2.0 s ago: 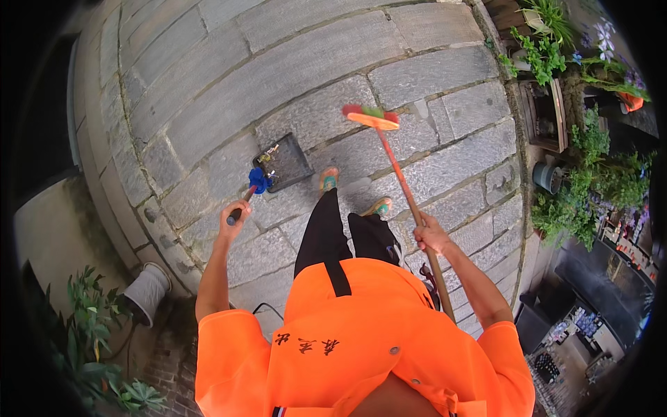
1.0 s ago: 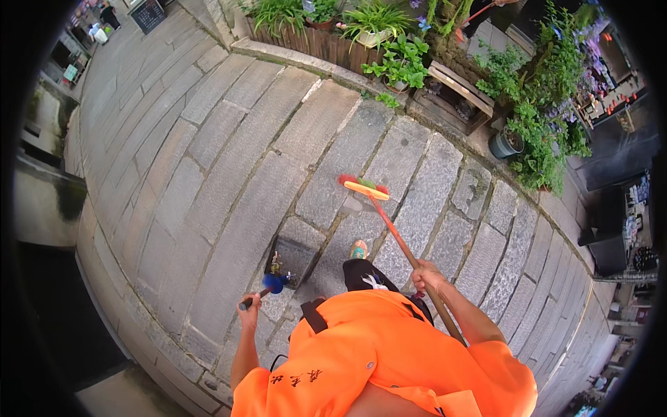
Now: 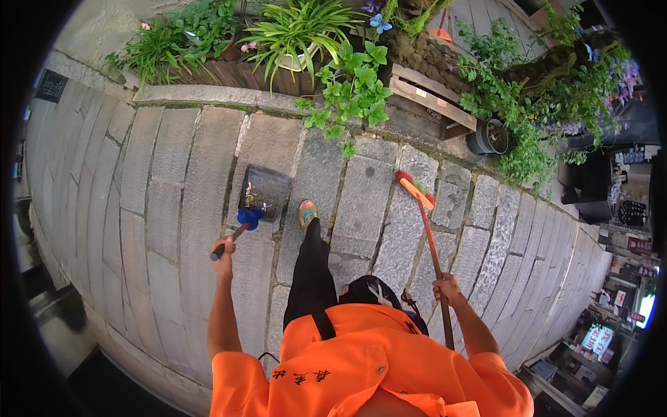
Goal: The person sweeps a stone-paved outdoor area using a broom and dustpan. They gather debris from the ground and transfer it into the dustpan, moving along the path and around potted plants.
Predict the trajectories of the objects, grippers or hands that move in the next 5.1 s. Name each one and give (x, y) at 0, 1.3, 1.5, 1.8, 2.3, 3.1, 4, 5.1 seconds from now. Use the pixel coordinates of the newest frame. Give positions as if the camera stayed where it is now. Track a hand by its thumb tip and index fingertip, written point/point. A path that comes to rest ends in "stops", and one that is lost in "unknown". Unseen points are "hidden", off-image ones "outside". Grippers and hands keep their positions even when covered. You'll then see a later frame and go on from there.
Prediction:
orange broom with red and green bristles: (431, 245) (420, 219) (416, 223) (415, 227) (413, 222) (427, 221) (437, 171) (421, 157)
left hand: (229, 240)/(230, 243) (310, 145)/(308, 144) (314, 140)/(313, 137) (304, 132)/(303, 130) (281, 136)/(281, 135) (277, 205)/(278, 207) (256, 234)/(255, 236) (199, 256)/(198, 261)
right hand: (434, 282)/(437, 279) (418, 256)/(416, 257) (413, 259)/(411, 262) (411, 263)/(410, 264) (412, 255)/(411, 259) (423, 264)/(422, 267) (430, 202)/(428, 206) (416, 180)/(415, 186)

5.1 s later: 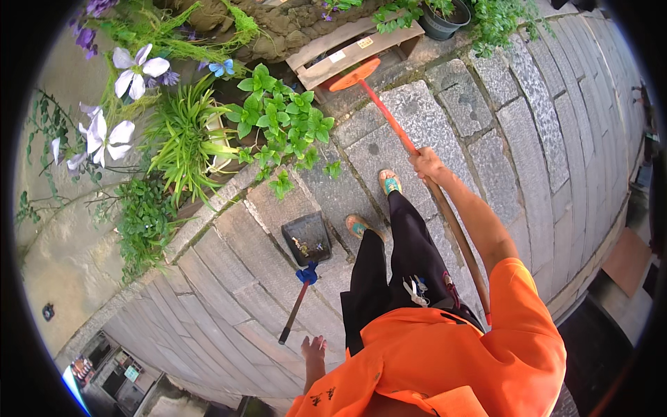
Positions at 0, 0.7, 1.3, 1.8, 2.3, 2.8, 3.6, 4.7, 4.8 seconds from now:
orange broom with red and green bristles: (398, 130) (409, 116) (420, 120) (439, 118) (446, 125) (501, 142) (488, 160) (484, 215) (490, 224)
black long-handled dustpan with blue joint: (307, 250) (307, 250) (308, 247) (338, 206) (371, 150) (371, 143) (364, 145) stops
left hand: (304, 339)/(307, 339) (289, 332)/(282, 330) (281, 313)/(284, 313) (315, 278)/(317, 279) (355, 187)/(359, 195) (374, 163)/(374, 169) (363, 148)/(360, 151) (357, 165)/(352, 167) (356, 168)/(350, 168)
right hand: (412, 158)/(416, 164) (422, 140)/(422, 140) (438, 154)/(437, 153) (465, 158)/(461, 146) (476, 162)/(470, 145) (531, 192)/(524, 180) (528, 215)/(516, 195) (475, 279)/(476, 279) (475, 273)/(476, 276)

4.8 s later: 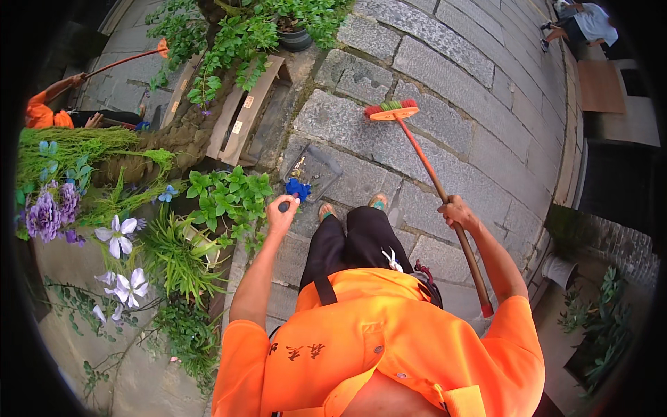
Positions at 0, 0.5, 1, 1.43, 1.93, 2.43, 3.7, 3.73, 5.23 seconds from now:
orange broom with red and green bristles: (426, 165) (386, 218) (399, 218) (404, 251) (473, 220) (483, 210) (522, 114) (524, 111) (479, 31)
black long-handled dustpan with blue joint: (307, 176) (323, 181) (329, 183) (322, 191) (362, 141) (379, 129) (455, 17) (455, 15) outside
left hand: (296, 201)/(293, 203) (308, 195)/(303, 197) (303, 194)/(301, 193) (294, 164)/(294, 173) (308, 142)/(311, 149) (334, 114)/(334, 123) outside/(429, 2) outside outside
right hand: (442, 209)/(445, 210) (425, 287)/(425, 282) (407, 258)/(412, 258) (432, 305)/(433, 302) (471, 291)/(474, 287) (475, 250)/(477, 253) (521, 132)/(524, 135) (522, 129)/(526, 132) (473, 35)/(473, 36)

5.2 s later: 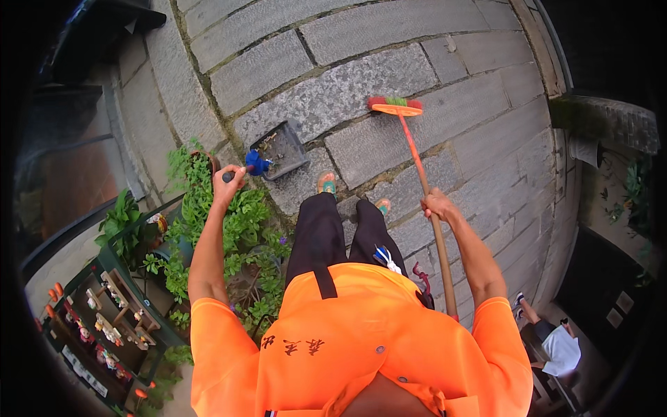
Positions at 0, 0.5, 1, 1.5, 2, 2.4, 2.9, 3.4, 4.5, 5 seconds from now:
orange broom with red and green bristles: (419, 165) (366, 207) (423, 195) (454, 215) (475, 187) (450, 182) (467, 184) (437, 221) (465, 219) (497, 214)
black long-handled dustpan with blue joint: (272, 155) (268, 157) (294, 152) (376, 146) (383, 179) (401, 185) (395, 185) (377, 185) (385, 183) (387, 206)
left hand: (243, 168)/(242, 174) (242, 175)/(241, 181) (217, 189)/(221, 192) (316, 165)/(316, 169) (343, 194)/(341, 198) (362, 180)/(361, 186) (366, 204)/(365, 208) (354, 199)/(353, 203) (353, 211)/(354, 215) (347, 252)/(347, 254)
right hand: (422, 205)/(422, 208) (410, 266)/(411, 262) (442, 266)/(443, 262) (458, 270)/(459, 269) (476, 222)/(479, 224) (455, 219)/(455, 222) (476, 224)/(477, 225) (471, 258)/(471, 257) (484, 263)/(484, 262) (499, 248)/(501, 248)

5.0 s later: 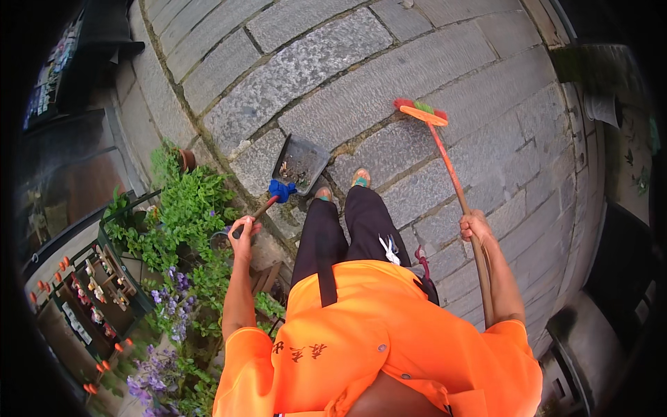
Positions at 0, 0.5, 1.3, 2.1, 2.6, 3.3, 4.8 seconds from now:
orange broom with red and green bristles: (452, 173) (373, 218) (336, 238) (319, 255) (315, 238) (291, 225) (286, 257)
black long-handled dustpan with blue joint: (295, 172) (279, 209) (263, 231) (263, 243) (266, 247) (271, 255) (264, 245)
left hand: (249, 220)/(251, 222) (254, 236)/(255, 239) (240, 255)/(243, 258) (249, 269)/(253, 271) (258, 275)/(261, 276) (268, 290)/(273, 289) (263, 268)/(266, 270)
right hand: (461, 220)/(464, 219) (398, 266)/(403, 264) (365, 275)/(367, 276) (369, 290)/(372, 288) (350, 264)/(352, 261) (329, 245)/(336, 244) (349, 289)/(350, 284)

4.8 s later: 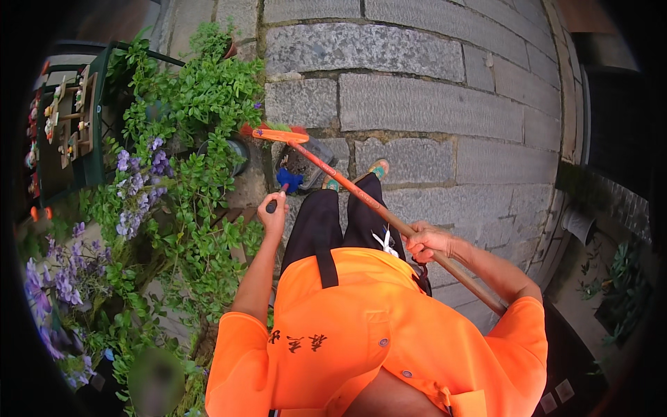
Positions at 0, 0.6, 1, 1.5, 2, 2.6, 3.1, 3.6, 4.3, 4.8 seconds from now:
orange broom with red and green bristles: (349, 187) (362, 199) (383, 196) (464, 133) (453, 127) (439, 110) (396, 90) (384, 76) (463, 31) (489, 24)
black long-handled dustpan with blue joint: (300, 169) (304, 167) (323, 143) (351, 105) (326, 151) (322, 99) (310, 43) (301, 29) outside outside
left hand: (282, 193)/(283, 198) (278, 182)/(280, 187) (280, 166)/(283, 170) (306, 130)/(307, 135) (289, 164)/(289, 169) (288, 109)/(286, 115) (296, 41)/(290, 47) (273, 34)/(271, 40) outside outside
right hand: (410, 245)/(410, 241) (412, 249)/(411, 244) (450, 274)/(450, 268) (501, 245)/(502, 237) (490, 208)/(492, 201) (462, 175)/(465, 171) (407, 140)/(409, 143) (440, 148)/(443, 146) (513, 118)/(513, 115) (526, 90)/(525, 90)

